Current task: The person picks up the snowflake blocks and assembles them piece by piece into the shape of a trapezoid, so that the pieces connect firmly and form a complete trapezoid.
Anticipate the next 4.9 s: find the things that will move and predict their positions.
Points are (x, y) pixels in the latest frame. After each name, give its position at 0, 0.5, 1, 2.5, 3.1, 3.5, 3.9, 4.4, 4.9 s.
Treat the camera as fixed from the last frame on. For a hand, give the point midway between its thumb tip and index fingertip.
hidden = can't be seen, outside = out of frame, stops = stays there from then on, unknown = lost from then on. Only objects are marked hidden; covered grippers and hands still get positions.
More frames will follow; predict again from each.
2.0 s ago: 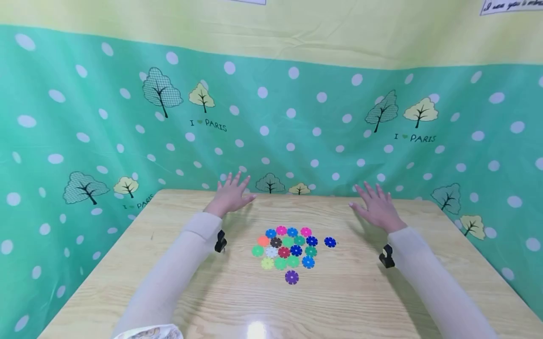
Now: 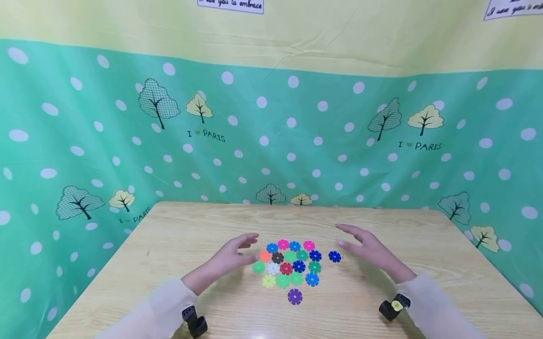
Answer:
dark blue snowflake block: (334, 256) (334, 256) (334, 256) (335, 257) (336, 256) (336, 254) (337, 252) (338, 249) (330, 245)
light green snowflake block: (259, 267) (259, 267) (259, 268) (258, 268) (257, 270) (256, 271) (256, 269) (257, 267) (262, 255)
left hand: (255, 247) (257, 264) (253, 267) (255, 268) (256, 273) (255, 274) (254, 271) (254, 266) (258, 254)
right hand: (337, 236) (332, 250) (333, 252) (333, 258) (334, 259) (336, 256) (336, 252) (338, 250) (332, 246)

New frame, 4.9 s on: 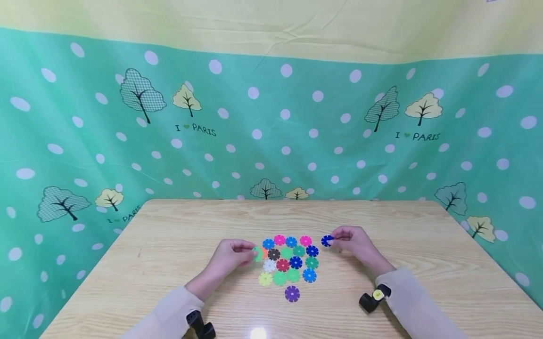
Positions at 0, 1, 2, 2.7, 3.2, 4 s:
dark blue snowflake block: (327, 241) (305, 239) stops
light green snowflake block: (257, 254) (286, 241) (291, 240) stops
left hand: (253, 253) (280, 240) (286, 238) (288, 237) (264, 246) (256, 253)
right hand: (329, 242) (306, 240) stops

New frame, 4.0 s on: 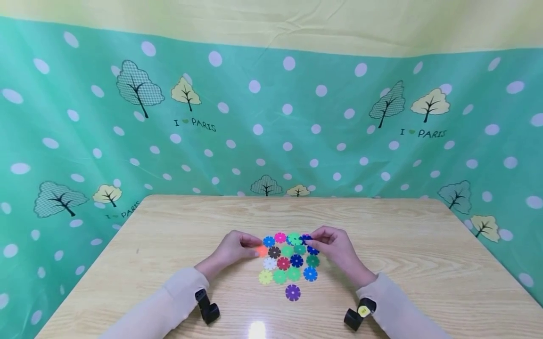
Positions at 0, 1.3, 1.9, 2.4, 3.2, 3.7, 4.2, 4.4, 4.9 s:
orange snowflake block: (262, 251) (255, 247) (273, 232) (283, 232) (286, 235) (288, 233) (289, 233) (291, 232) (296, 236)
left hand: (257, 251) (254, 253) (268, 235) (278, 235) (282, 237) (286, 237) (289, 236) (291, 236) (295, 239)

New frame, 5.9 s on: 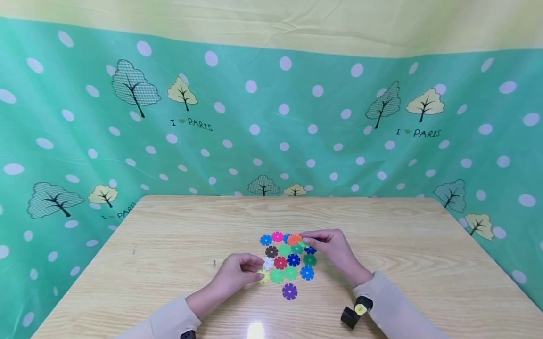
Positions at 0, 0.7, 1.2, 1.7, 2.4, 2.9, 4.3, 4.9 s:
yellow snowflake block: (264, 277) (263, 277) (261, 276) (262, 276) (270, 255) (278, 240) (287, 242) (288, 242)
left hand: (261, 272) (259, 279) (259, 281) (260, 280) (268, 257) (277, 241) (285, 243) (288, 244)

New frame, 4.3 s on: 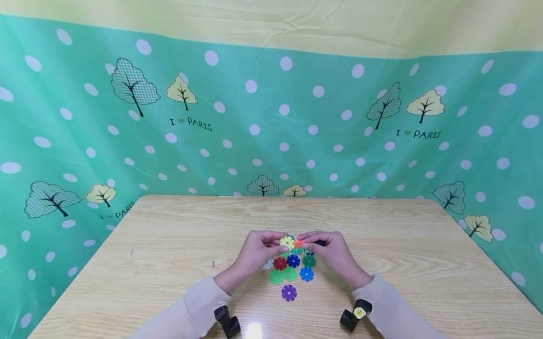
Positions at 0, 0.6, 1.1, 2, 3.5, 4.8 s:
white snowflake block: (268, 265) (268, 265) (268, 265) (266, 263) (262, 259) (278, 239)
left hand: (285, 244) (288, 245) (282, 247) (263, 264) (258, 261) (274, 239)

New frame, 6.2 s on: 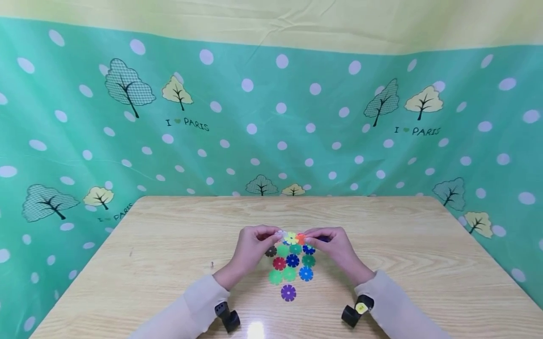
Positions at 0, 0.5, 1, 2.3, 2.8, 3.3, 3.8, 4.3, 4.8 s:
dark blue snowflake block: hidden (322, 264) (325, 277) stops
light green snowflake block: hidden (314, 260) (319, 269) stops
orange snowflake block: (300, 239) (304, 249) (311, 260) stops
yellow snowflake block: (291, 238) (294, 244) (303, 253) (306, 250) stops
white snowflake block: (282, 235) (286, 239) (295, 246) (298, 243) stops
light blue snowflake block: hidden hidden hidden (264, 240) (263, 241) (260, 242) (258, 242) (263, 240) (278, 240)
left hand: (279, 235) (280, 238) (290, 244) (262, 241) (262, 243) (260, 243) (257, 244) (260, 243) (273, 243)

